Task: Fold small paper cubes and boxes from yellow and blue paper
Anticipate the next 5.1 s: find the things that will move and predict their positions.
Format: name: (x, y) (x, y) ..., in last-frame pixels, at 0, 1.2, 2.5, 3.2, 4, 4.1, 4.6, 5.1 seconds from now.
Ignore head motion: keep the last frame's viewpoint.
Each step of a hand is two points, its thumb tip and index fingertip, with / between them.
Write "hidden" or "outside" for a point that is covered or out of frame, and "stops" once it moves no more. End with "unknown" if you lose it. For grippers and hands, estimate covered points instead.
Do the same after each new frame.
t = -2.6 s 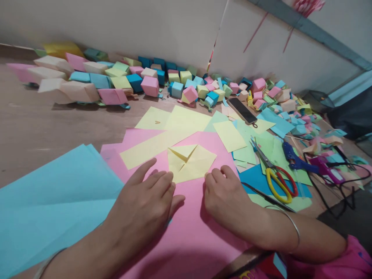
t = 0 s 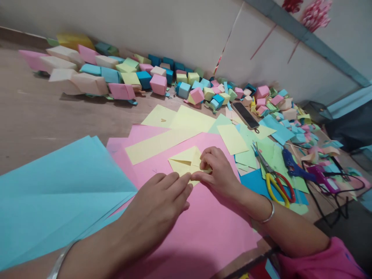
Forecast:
left hand: (185, 199)/(192, 192) (188, 197)/(194, 187) (187, 196)/(195, 186) (176, 188)/(176, 196) (171, 172)/(172, 174) (171, 170)/(173, 169) (173, 169)/(176, 161) (176, 167)/(179, 155)
right hand: (193, 171)/(204, 171) (217, 195)/(203, 174) (210, 189)/(202, 184) (201, 183)/(192, 176) (198, 172)/(197, 176) (198, 172)/(198, 176) (203, 169)/(199, 171) (202, 173)/(197, 172)

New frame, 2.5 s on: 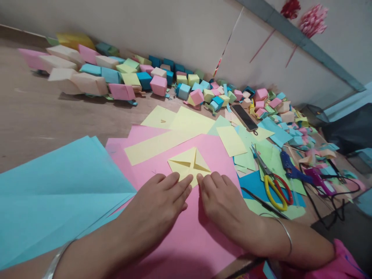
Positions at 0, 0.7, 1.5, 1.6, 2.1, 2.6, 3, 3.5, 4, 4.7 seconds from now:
small folded yellow paper: (191, 167) (186, 167) (185, 171) (185, 172) (186, 171) (185, 171) (184, 173) (187, 162) (188, 164) (185, 159)
left hand: (186, 198)/(194, 187) (175, 189)/(175, 198) (170, 173)/(171, 175) (170, 172)/(173, 170) (172, 170)/(176, 162) (176, 168)/(178, 156) (174, 175)/(173, 170) (180, 171)/(175, 153) (179, 166)/(172, 148) (177, 169)/(167, 149)
right hand: (209, 191)/(201, 185) (200, 185)/(191, 178) (197, 173)/(196, 177) (197, 173)/(197, 178) (202, 170)/(199, 173) (201, 175)/(196, 173) (199, 173)/(197, 158) (201, 171)/(203, 170) (200, 169)/(202, 172) (206, 168)/(200, 172)

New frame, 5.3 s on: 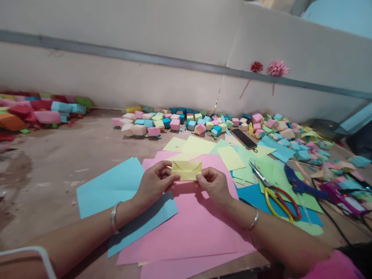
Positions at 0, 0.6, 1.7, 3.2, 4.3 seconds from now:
small folded yellow paper: (187, 170) (188, 171) (189, 183) (190, 189) (176, 168)
left hand: (180, 175)/(173, 168) (184, 176)/(177, 177) (186, 185)/(185, 184) (190, 195)/(190, 196) (178, 175)/(181, 170)
right hand: (196, 175)/(199, 180) (203, 173)/(201, 175) (196, 188)/(193, 179) (192, 195)/(190, 197) (173, 167)/(175, 167)

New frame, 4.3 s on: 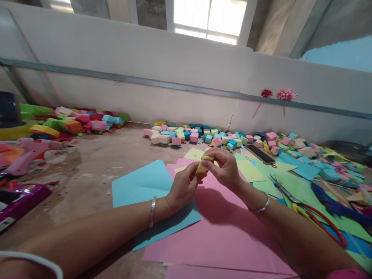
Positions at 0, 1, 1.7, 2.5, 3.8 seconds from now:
left hand: (204, 173)/(206, 170) (198, 172)/(204, 168) (203, 173)/(209, 169) (208, 169)/(207, 161) (204, 164)/(206, 159)
right hand: (203, 161)/(204, 161) (211, 162)/(213, 161) (210, 162)/(214, 167) (211, 165)/(214, 171) (209, 161)/(211, 170)

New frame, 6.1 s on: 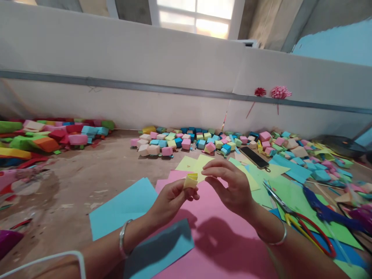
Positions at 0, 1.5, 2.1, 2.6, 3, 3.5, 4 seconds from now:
small folded yellow paper: (191, 181) (194, 184) (192, 191) (193, 192) (194, 195) (193, 202) (190, 196)
left hand: (195, 187)/(197, 192) (190, 191)/(192, 200) (196, 196)/(200, 192) (188, 196)/(194, 195) (193, 194)/(194, 195) (189, 190)/(188, 196) (188, 183)/(185, 193)
right hand: (209, 177)/(202, 175) (201, 187)/(200, 186) (203, 187)/(199, 186) (203, 195)/(195, 196) (199, 191)/(199, 198) (193, 196)/(199, 204) (190, 200)/(199, 206)

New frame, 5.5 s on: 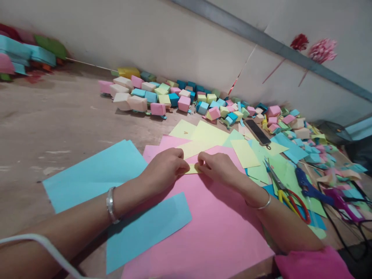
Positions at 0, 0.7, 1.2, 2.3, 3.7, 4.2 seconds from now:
small folded yellow paper: (192, 168) (195, 169) (191, 169) (193, 169) (193, 180) (191, 177)
left hand: (182, 169)/(180, 177) (186, 169)/(186, 173) (178, 170)/(173, 171) (183, 170)/(180, 168) (187, 175)/(190, 178) (181, 172)/(182, 180)
right hand: (203, 165)/(203, 168) (212, 187)/(208, 190) (212, 188)/(209, 192) (216, 169)/(210, 170) (206, 176)/(204, 178) (203, 187)/(204, 187)

